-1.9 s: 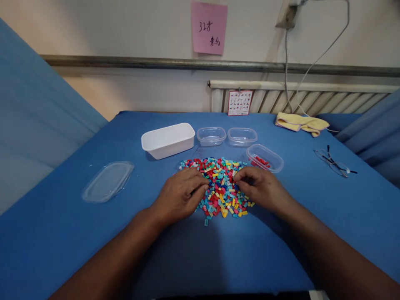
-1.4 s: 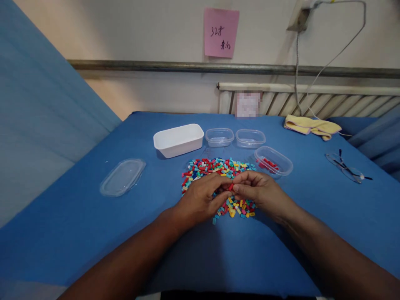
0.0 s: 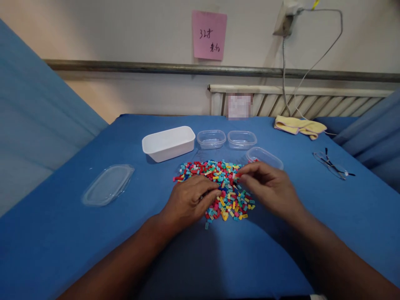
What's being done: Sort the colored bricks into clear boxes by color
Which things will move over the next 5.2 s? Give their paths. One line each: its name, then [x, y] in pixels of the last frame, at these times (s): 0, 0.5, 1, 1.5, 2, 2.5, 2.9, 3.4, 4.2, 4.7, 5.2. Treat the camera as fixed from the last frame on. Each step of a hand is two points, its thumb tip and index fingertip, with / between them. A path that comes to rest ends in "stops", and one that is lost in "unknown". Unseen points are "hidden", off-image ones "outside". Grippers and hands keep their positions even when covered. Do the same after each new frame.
left hand: [220, 193]/[220, 190] [203, 180]/[206, 179] [203, 180]/[206, 179] [203, 181]/[206, 181] stops
right hand: [240, 177]/[239, 177] [273, 159]/[270, 152] [251, 198]/[248, 206] [255, 201]/[252, 206] [271, 164]/[267, 158] [244, 185]/[239, 186] [243, 184]/[239, 185] [244, 184]/[241, 183] [266, 161]/[261, 158] [234, 186]/[230, 182] [243, 185]/[239, 185]

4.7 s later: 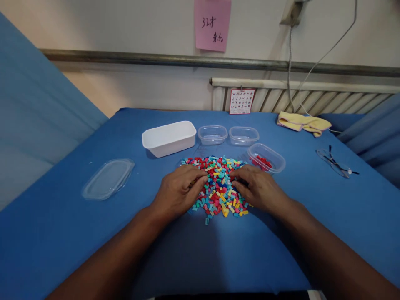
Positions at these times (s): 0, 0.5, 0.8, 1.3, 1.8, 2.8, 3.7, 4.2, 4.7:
left hand: [207, 179]/[209, 178] [206, 179]/[208, 178] [206, 179]/[208, 178] [207, 180]/[209, 179] [208, 180]/[209, 181] [203, 177]/[207, 176] [204, 178]/[207, 178] [204, 178]/[206, 177] [196, 170]/[198, 171]
right hand: [235, 182]/[230, 178] [244, 182]/[239, 181] [246, 179]/[240, 179] [240, 184]/[230, 182] [240, 187]/[235, 189] [272, 155]/[271, 154] [237, 191]/[227, 177] [248, 199]/[242, 198] [240, 176]/[232, 174]

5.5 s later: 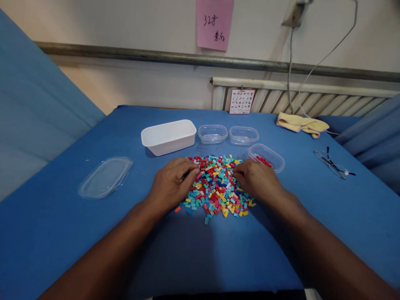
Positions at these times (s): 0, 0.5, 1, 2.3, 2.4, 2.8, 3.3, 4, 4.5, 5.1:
right hand: [237, 173]/[239, 180] [240, 172]/[240, 177] [235, 173]/[234, 176] [260, 164]/[264, 149] [261, 161]/[267, 148] [239, 177]/[225, 164] [242, 173]/[231, 163] [237, 167]/[233, 168] [239, 172]/[235, 173] [234, 166]/[235, 171]

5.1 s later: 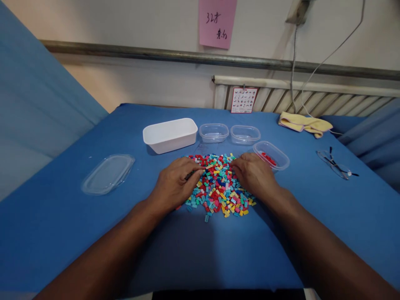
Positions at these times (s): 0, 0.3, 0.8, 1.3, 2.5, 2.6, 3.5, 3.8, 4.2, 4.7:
small red brick: hidden hidden [230, 172] [262, 155] hidden hidden hidden hidden hidden hidden
small red brick: hidden hidden hidden hidden hidden hidden hidden [246, 208] [245, 208] [276, 156]
right hand: [235, 165]/[235, 169] [240, 168]/[237, 169] [234, 170]/[235, 174] [263, 156]/[260, 152] [252, 186]/[244, 187] [251, 187]/[244, 189] [244, 190]/[242, 196] [256, 207]/[251, 210] [252, 210]/[252, 217] [278, 161]/[276, 157]

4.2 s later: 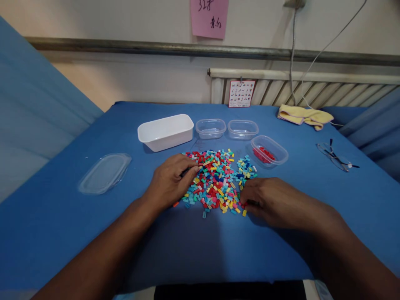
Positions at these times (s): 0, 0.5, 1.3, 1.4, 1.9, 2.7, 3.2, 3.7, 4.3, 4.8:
small red brick: [242, 204] [273, 150] hidden hidden hidden hidden hidden hidden hidden hidden
left hand: [199, 169]/[201, 168] [198, 169]/[200, 169] [199, 170]/[201, 169] [199, 170]/[201, 170] [200, 170]/[202, 170] [199, 172]/[203, 173] [202, 175]/[204, 175] [211, 188]/[212, 190] [193, 169]/[196, 167] [193, 167]/[197, 166]
right hand: [249, 205]/[250, 212] [275, 156]/[274, 152] [244, 181]/[237, 184] [244, 180]/[239, 181] [233, 186]/[223, 181] [238, 176]/[235, 174] [244, 175]/[239, 175] [243, 171]/[239, 172] [240, 180]/[237, 181] [244, 182]/[235, 183]

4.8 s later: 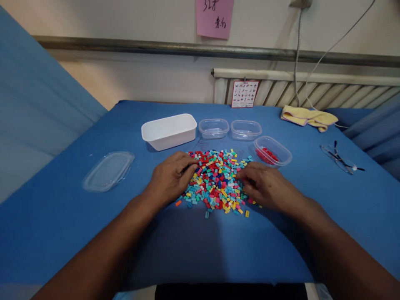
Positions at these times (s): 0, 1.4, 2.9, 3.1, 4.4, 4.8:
right hand: [247, 183]/[238, 183] [276, 151]/[273, 145] [241, 178]/[240, 182] [245, 177]/[244, 179] [240, 186]/[235, 189] [248, 173]/[242, 173]

